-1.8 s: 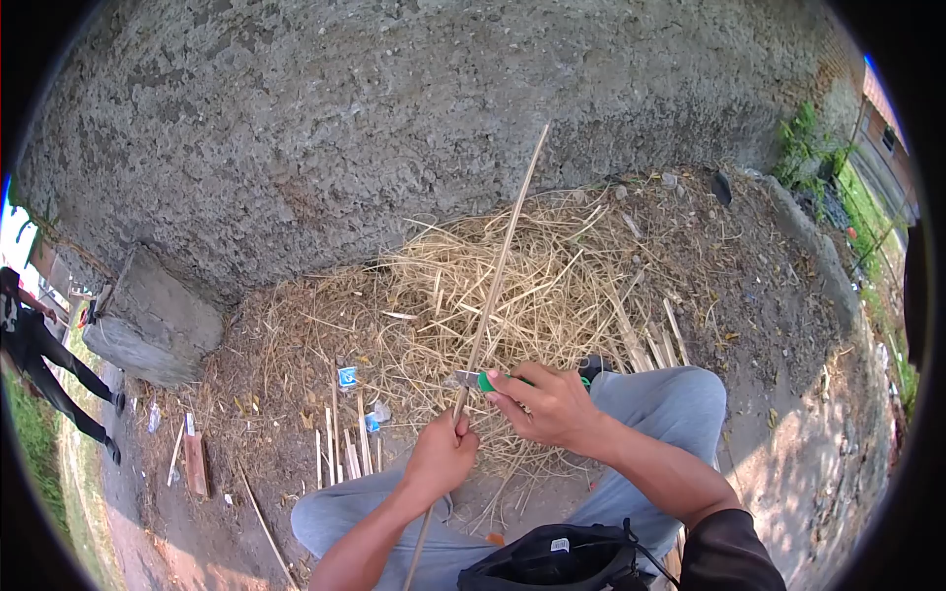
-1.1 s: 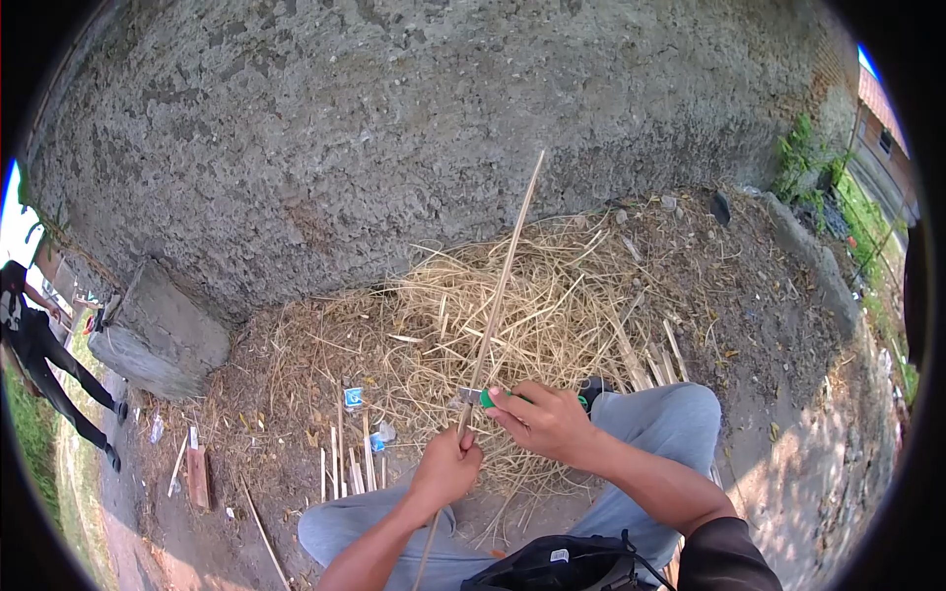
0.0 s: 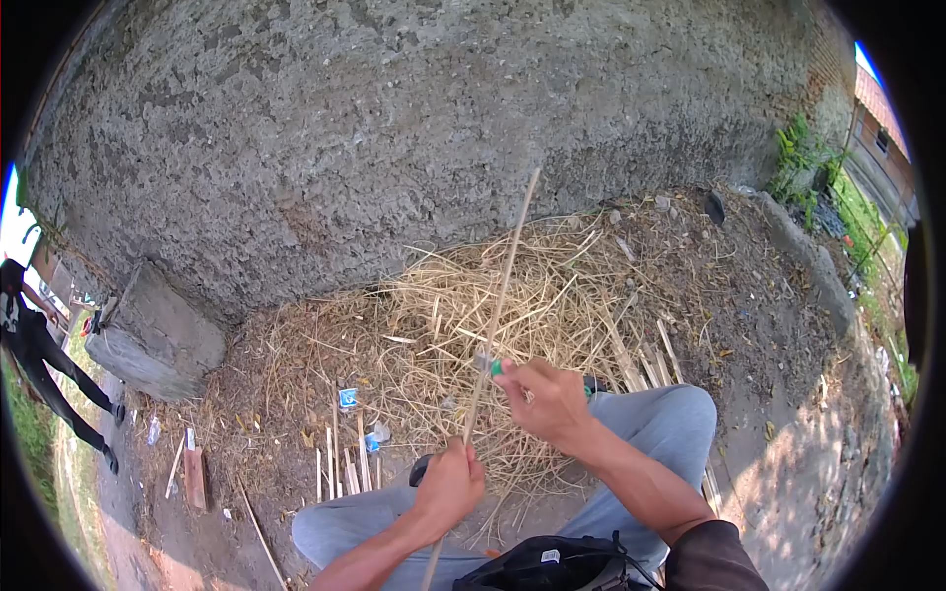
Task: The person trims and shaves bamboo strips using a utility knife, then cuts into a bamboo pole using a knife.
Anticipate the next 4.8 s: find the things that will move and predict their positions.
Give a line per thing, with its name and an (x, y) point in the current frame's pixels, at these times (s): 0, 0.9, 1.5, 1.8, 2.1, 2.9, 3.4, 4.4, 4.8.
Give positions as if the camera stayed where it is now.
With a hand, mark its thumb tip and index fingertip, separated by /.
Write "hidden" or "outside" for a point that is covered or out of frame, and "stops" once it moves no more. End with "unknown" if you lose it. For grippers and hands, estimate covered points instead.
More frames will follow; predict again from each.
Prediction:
long flat bamboo strip: (477, 387) (472, 378) (494, 399) (479, 413) (463, 460) (418, 421) (480, 404) (486, 411) (490, 427)
green utility knife: (498, 369) (480, 405) (538, 334) (542, 315) (562, 326) (517, 407) (499, 433) (498, 452) (517, 418)
left hand: (482, 475)/(474, 471) (465, 455)/(453, 459) (476, 500)/(464, 499) (440, 545)/(434, 538) (406, 581)/(399, 575) (398, 520)/(409, 531) (453, 465)/(468, 480) (458, 467)/(469, 494) (459, 489)/(467, 514)
right hand: (520, 372)/(523, 362) (482, 418)/(487, 405) (532, 335)/(538, 327) (544, 312)/(547, 307) (558, 325)/(559, 324) (508, 412)/(513, 401) (496, 445)/(500, 431) (502, 464)/(503, 450) (514, 430)/(517, 421)

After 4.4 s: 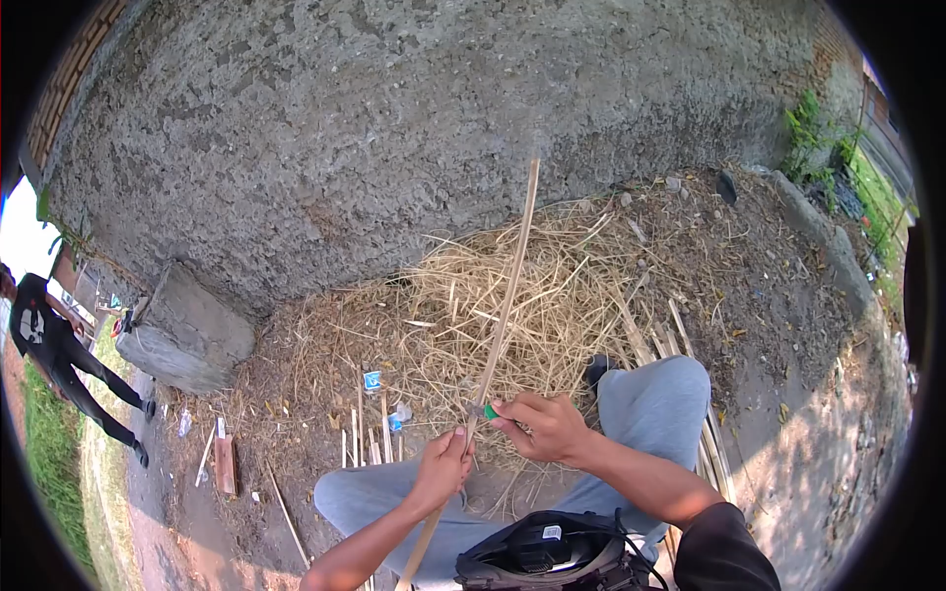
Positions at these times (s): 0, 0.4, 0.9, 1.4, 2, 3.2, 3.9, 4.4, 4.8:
long flat bamboo strip: (486, 377) (490, 393) (485, 438) (415, 436) (449, 387) (488, 366) (506, 413) (479, 420) (476, 417)
green utility knife: (494, 412) (512, 382) (556, 322) (567, 327) (495, 381) (495, 384) (587, 299) (590, 312) (590, 312)
left hand: (461, 428)/(471, 454) (462, 450)/(469, 474) (419, 545)/(420, 551) (387, 546)/(400, 553) (435, 449)/(444, 457) (463, 417)/(469, 436) (443, 493)/(445, 517) (418, 511)/(424, 531) (421, 501)/(430, 522)
right hand: (497, 424)/(498, 410) (509, 393)/(512, 385) (540, 332)/(545, 328) (552, 322)/(560, 329) (489, 384)/(495, 378) (494, 400)/(499, 387) (577, 299)/(583, 298) (578, 311)/(589, 316) (584, 316)/(595, 317)

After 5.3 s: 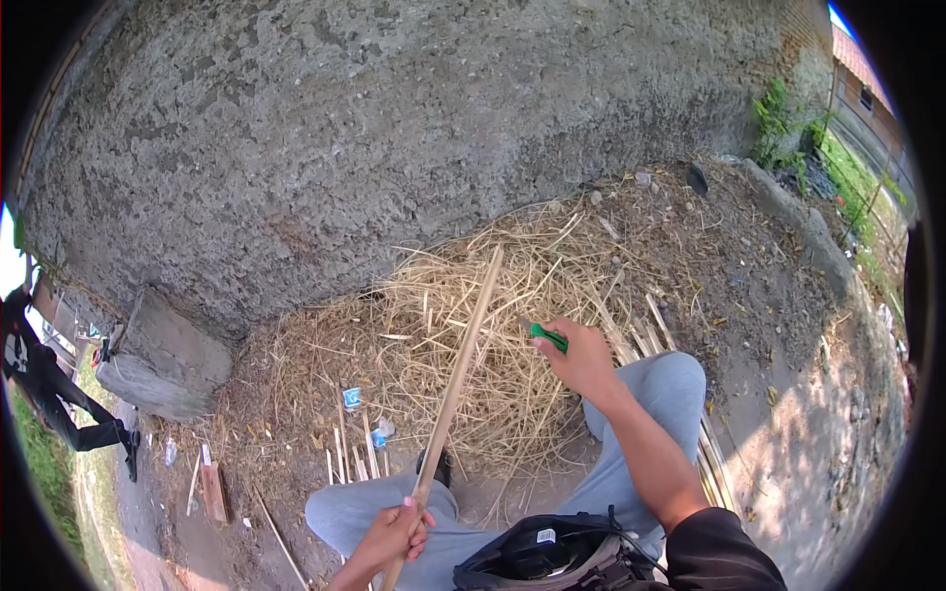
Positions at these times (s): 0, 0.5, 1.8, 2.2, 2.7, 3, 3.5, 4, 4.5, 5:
long flat bamboo strip: (446, 414) (472, 367) (454, 389) (466, 397) (470, 419) (455, 448) (398, 431) (418, 404) (441, 410) (447, 411)
green utility knife: (547, 335) (486, 382) (471, 375) (503, 339) (531, 323) (535, 331) (582, 366) (552, 267) (534, 264) (540, 261)
left hand: (412, 494)/(431, 525) (462, 415)/(471, 427) (454, 422)/(447, 430) (461, 446)/(452, 453) (430, 515)/(423, 519) (398, 558)/(394, 557) (362, 559)/(366, 572) (370, 554)/(370, 571) (375, 560)/(374, 578) (379, 558)/(383, 572)
right hand: (541, 345)/(549, 336) (483, 388)/(489, 379) (471, 381)/(475, 371) (499, 343)/(504, 337) (522, 326)/(528, 319) (536, 336)/(539, 334) (538, 378)/(547, 368) (521, 275)/(529, 268) (503, 266)/(502, 265) (510, 280)/(512, 268)

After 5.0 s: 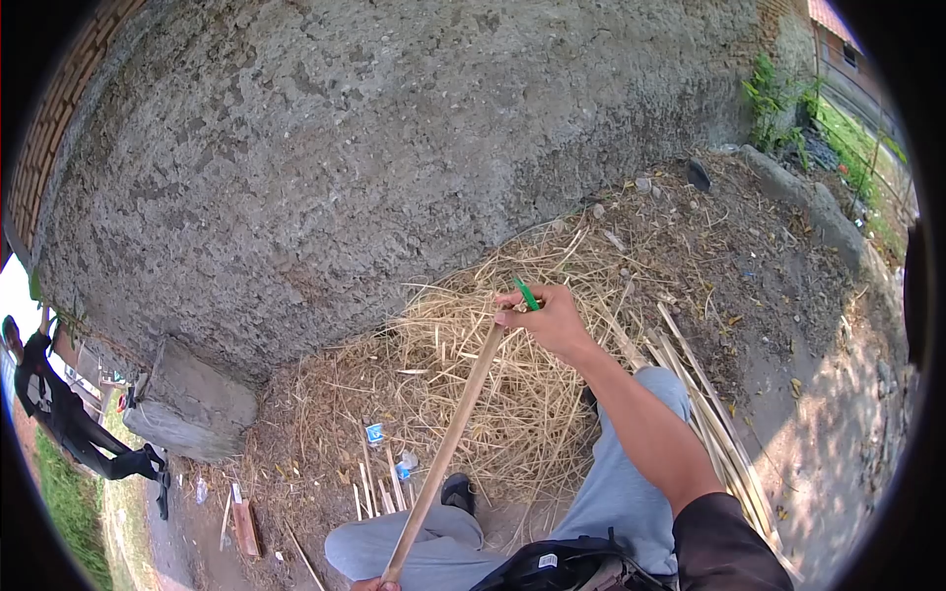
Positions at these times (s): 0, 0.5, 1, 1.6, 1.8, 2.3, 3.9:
green utility knife: (528, 295) (537, 299) (556, 302) (548, 317) (547, 328) stops
left hand: (394, 584)/outside (385, 585)/outside (378, 579)/(378, 583) (389, 587)/outside (391, 588)/outside (403, 583)/outside (379, 577)/(389, 585)
right hand: (499, 318)/(502, 305) (506, 328)/(511, 313) (516, 333)/(527, 302) (515, 348)/(544, 327) (513, 352)/(547, 338) (518, 329)/(534, 315) (533, 331)/(532, 323)

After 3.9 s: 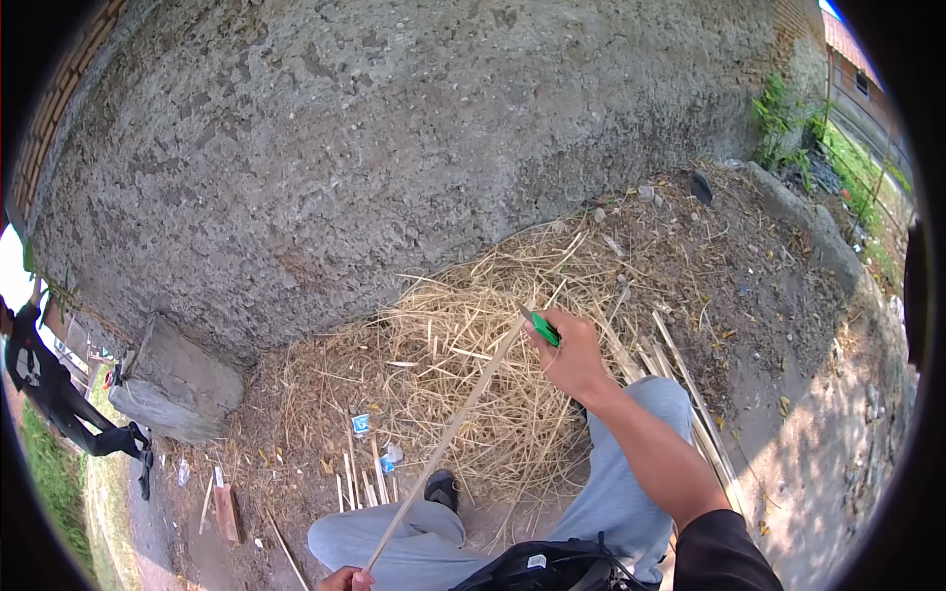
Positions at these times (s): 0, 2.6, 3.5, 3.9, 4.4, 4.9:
long flat bamboo strip: (442, 446) (461, 456) (422, 454) (418, 436) (415, 428) (400, 434)
green utility knife: (544, 329) (526, 349) (526, 352) (527, 335) (542, 319) (543, 316)
left hand: (363, 574)/(373, 582) (416, 586)/(404, 578) (349, 573)/(342, 560) (337, 537)/(330, 527) (372, 504)/(345, 497) (510, 294)/(491, 275)
right hand: (533, 332)/(533, 324) (517, 349)/(519, 346) (516, 354)/(513, 351) (528, 339)/(527, 327) (540, 324)/(534, 310) (517, 315)/(521, 310)

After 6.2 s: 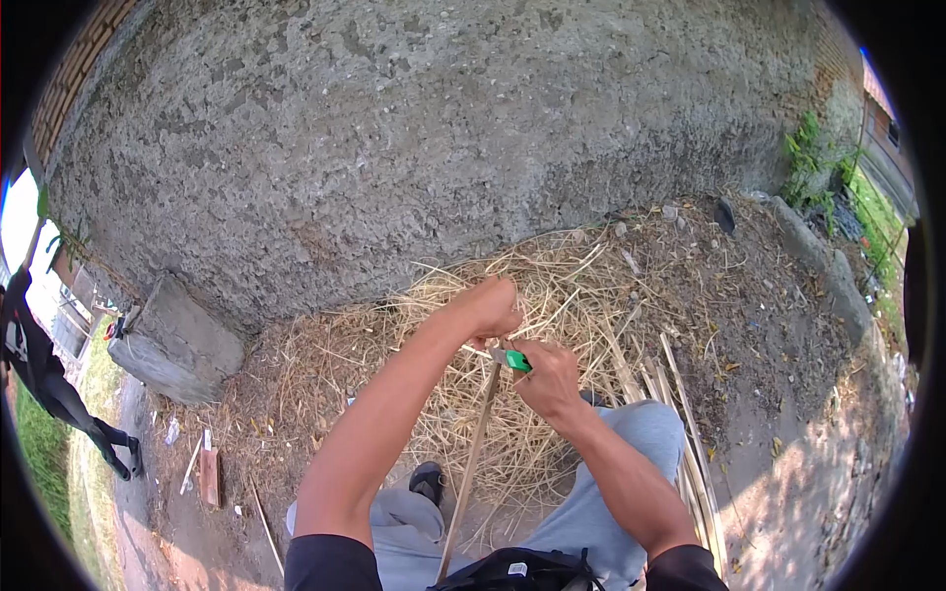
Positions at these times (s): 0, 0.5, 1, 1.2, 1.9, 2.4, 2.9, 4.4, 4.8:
long flat bamboo strip: (475, 451) (464, 459) (437, 464) (438, 466) (412, 472) (399, 483) (388, 506) (160, 361) (170, 347)
green utility knife: (516, 361) (510, 364) (472, 421) (472, 428) (473, 479) (596, 516) (665, 454) (471, 472) (728, 458)
thin bamboo sliver: hidden hidden hidden hidden (441, 471) (502, 522) (569, 504) (304, 453) (653, 421)
left hand: (516, 317)/(495, 331) (514, 302)/(505, 319) (449, 322)/(440, 330) (450, 324)/(442, 334) (389, 342)/(386, 351) (366, 353)/(360, 361) (367, 334)/(361, 349) unknown
right hand: (517, 359)/(512, 346) (503, 363)/(499, 351) (478, 421)/(466, 408) (478, 433)/(466, 421) (465, 484)/(464, 478) (570, 529)/(580, 528) (636, 479)/(646, 474) (407, 478)/(407, 473) (699, 450)/(691, 460)

